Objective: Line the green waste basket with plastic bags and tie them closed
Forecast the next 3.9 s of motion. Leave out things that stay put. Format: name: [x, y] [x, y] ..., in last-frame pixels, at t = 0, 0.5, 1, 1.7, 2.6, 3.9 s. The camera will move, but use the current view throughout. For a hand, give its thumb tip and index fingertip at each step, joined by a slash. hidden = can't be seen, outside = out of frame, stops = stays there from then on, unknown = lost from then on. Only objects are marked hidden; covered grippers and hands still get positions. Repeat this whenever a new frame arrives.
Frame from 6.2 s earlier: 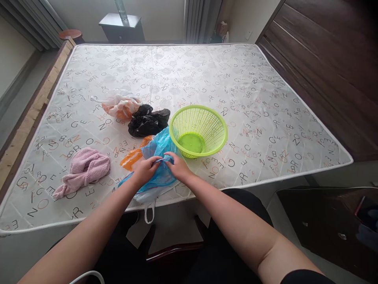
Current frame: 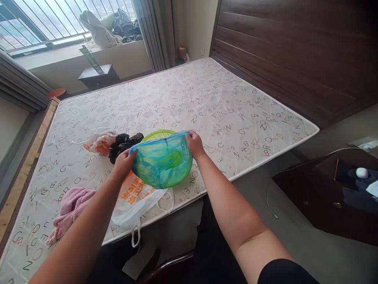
blue drawstring plastic bag: [161, 160] [168, 169] [161, 164] [163, 158] [162, 151] [162, 151]
green waste basket: [164, 156] [168, 169] [160, 164] [161, 158] stops
white bag with orange print: [137, 197] [137, 197] [137, 197] [137, 197] [137, 197] [126, 201]
left hand: [137, 151]/[138, 153] [151, 159]/[150, 160] [156, 165]/[155, 160] [169, 163]/[171, 158] [143, 213]/[142, 201] [143, 223]/[146, 211]

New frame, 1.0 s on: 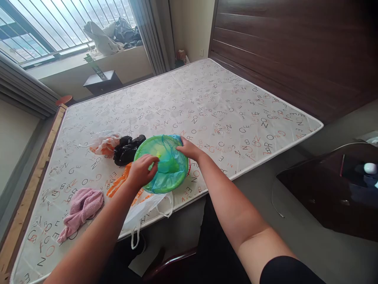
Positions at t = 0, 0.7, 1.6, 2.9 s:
blue drawstring plastic bag: [163, 163] [165, 158] [163, 151] [163, 151]
green waste basket: [162, 164] [163, 158] stops
white bag with orange print: [139, 201] [139, 201] [139, 201] [130, 201]
left hand: [157, 164]/[156, 160] [170, 162]/[172, 157] [147, 212]/[146, 200] [147, 221]/[150, 209]
right hand: [176, 148]/[174, 141] [182, 148]/[178, 143] [180, 141]/[190, 128] [122, 166]/[112, 158]

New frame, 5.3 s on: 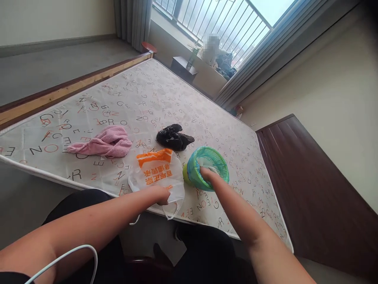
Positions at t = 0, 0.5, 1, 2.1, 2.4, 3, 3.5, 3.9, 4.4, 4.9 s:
blue drawstring plastic bag: [210, 166] [210, 166] [218, 197] [200, 190] [201, 187] [196, 175] [199, 188] [195, 195] [194, 190] [189, 192]
green waste basket: [206, 170] [206, 170] [210, 194] [191, 188] [194, 192] [188, 181] [193, 193] [191, 198] [191, 194] [186, 198]
white bag with orange print: [157, 174] [158, 173] [151, 160] [126, 168] stops
left hand: [166, 207]/[166, 201] [164, 210]/[166, 200] [169, 187]/[170, 183] [181, 188]/[180, 194] [182, 187]/[191, 186] [187, 186]/[185, 157] [182, 200]/[189, 163] [179, 197]/[192, 170] [173, 184]/[185, 177] [176, 183]/[187, 174]

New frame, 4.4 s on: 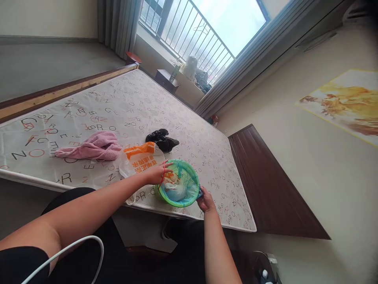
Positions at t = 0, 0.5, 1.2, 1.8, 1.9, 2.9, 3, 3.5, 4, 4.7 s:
blue drawstring plastic bag: [180, 185] [177, 186] [165, 178] [175, 179] [176, 179] [182, 176] [180, 179] [182, 179] [189, 177] [189, 178]
green waste basket: [179, 185] [176, 186] [163, 177] [173, 179] [174, 179] [193, 176] stops
left hand: [164, 180]/[173, 174] [166, 179]/[175, 171] [162, 159]/[165, 159] [162, 160]/[165, 150] [163, 161]/[164, 150] [174, 175]/[176, 158] [174, 177]/[177, 160] [172, 169]/[166, 150] [166, 159]/[165, 148] [162, 156]/[164, 154]
right hand: [199, 186]/[200, 187] [190, 188]/[195, 184] [182, 187]/[185, 183] [197, 183]/[198, 182] [199, 184]/[200, 183] [183, 184]/[181, 183] [176, 185]/[174, 185] [207, 178]/[206, 178] [226, 181]/[226, 181] [242, 191]/[245, 189]

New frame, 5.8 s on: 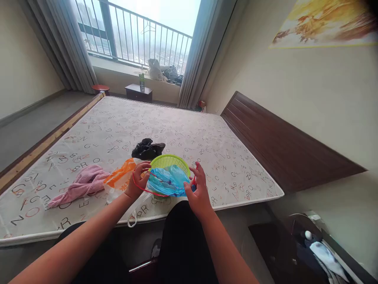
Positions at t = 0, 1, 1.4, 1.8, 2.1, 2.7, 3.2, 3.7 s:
blue drawstring plastic bag: [168, 181] [169, 183] [171, 185] [167, 181] [169, 183] [176, 180] [171, 180] [166, 179]
left hand: [150, 172]/[151, 167] [183, 217]/[185, 216] [181, 210]/[186, 210] [199, 201]/[191, 202] [202, 202]/[195, 207] [191, 187]/[188, 187] [189, 200]/[183, 202] [189, 207]/[192, 210]
right hand: [187, 183]/[189, 169] [189, 201]/[186, 201] [199, 186]/[197, 176] [192, 181]/[186, 174] [197, 176]/[192, 165] [190, 194]/[189, 195] [186, 198]/[178, 187] [189, 187]/[176, 192]

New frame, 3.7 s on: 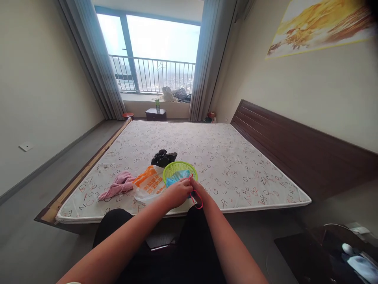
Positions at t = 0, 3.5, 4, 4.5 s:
blue drawstring plastic bag: [177, 177] [140, 164] stops
pink towel: [119, 186] hidden [97, 161] [144, 144]
right hand: [189, 178]/[181, 183] [201, 208]/[198, 210] [203, 209]/[200, 210] [206, 209]/[202, 210]

